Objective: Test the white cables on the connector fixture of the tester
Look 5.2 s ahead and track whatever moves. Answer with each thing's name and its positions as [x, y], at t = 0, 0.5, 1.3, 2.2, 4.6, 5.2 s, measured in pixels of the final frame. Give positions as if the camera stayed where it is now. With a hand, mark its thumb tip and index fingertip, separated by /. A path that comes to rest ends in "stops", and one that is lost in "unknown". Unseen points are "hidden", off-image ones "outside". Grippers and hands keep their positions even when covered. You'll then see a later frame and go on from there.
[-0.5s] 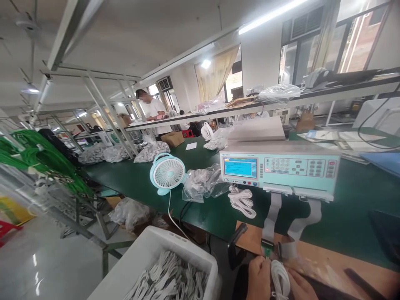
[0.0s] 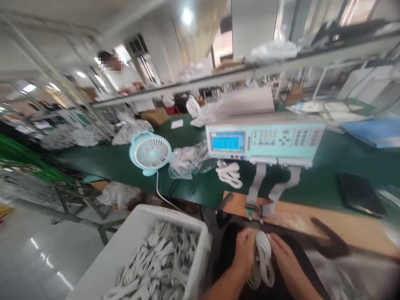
coiled white cable: [254, 273] [269, 277] [263, 257] [261, 242] stops
left hand: [257, 229]/[258, 240] [261, 234]/[262, 247] [265, 245]/[261, 241] [253, 227]/[255, 237] unknown
right hand: [268, 238]/[268, 244] [282, 278]/[277, 271] [263, 244]/[263, 247] [261, 223]/[258, 228] [260, 223]/[255, 223] [260, 224]/[256, 227]

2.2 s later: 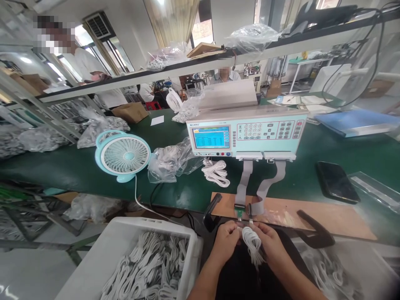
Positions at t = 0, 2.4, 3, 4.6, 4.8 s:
coiled white cable: hidden hidden [241, 263] [257, 270] [261, 264]
coiled white cable: hidden hidden [227, 271] hidden outside

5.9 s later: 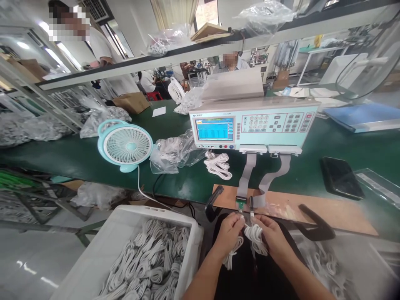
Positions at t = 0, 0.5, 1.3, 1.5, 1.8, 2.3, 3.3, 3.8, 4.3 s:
coiled white cable: [256, 238] [252, 238] [251, 233] [251, 233] [258, 246] hidden hidden hidden hidden
coiled white cable: [232, 253] [239, 253] [241, 242] [241, 242] [246, 252] [257, 272] hidden hidden [254, 237]
left hand: [243, 218]/[245, 229] [242, 214]/[245, 224] [243, 211]/[243, 222] [243, 210]/[243, 221] unknown
right hand: [251, 218]/[252, 223] [251, 219]/[248, 218] [250, 221]/[250, 221] [248, 223]/[250, 221] [255, 230]/[258, 235] [277, 268]/[276, 262] unknown

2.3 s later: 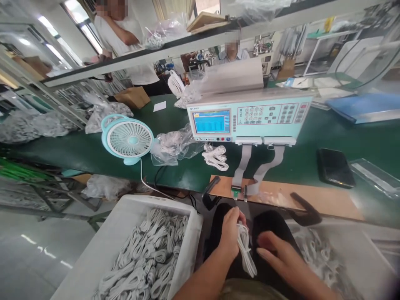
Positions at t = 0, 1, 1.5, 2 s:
coiled white cable: [246, 249] hidden hidden [245, 221]

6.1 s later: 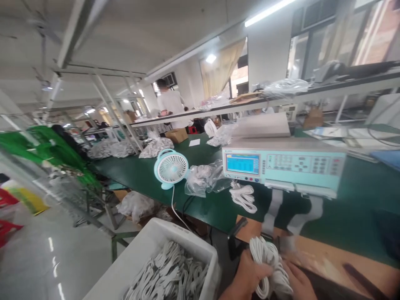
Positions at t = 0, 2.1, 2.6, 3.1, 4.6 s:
coiled white cable: [280, 276] outside outside outside [280, 278]
coiled white cable: [260, 262] [266, 287] [263, 278] [260, 270] [256, 252]
left hand: [277, 267]/[276, 257] outside unknown
right hand: [278, 259]/[278, 263] outside unknown

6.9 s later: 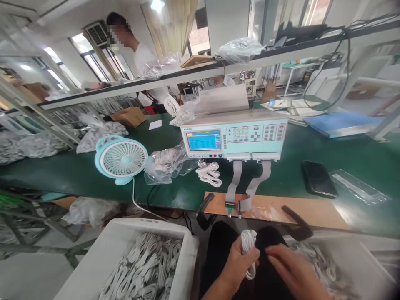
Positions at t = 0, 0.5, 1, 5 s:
coiled white cable: [249, 251] [243, 244] [241, 239] hidden
left hand: [260, 250]/[258, 247] [236, 236]/[241, 233] [237, 234]/[238, 230] [241, 238]/[246, 243]
right hand: [274, 260]/[269, 255] [244, 236]/[244, 244] [241, 223]/[239, 228] [283, 261]/[286, 256]

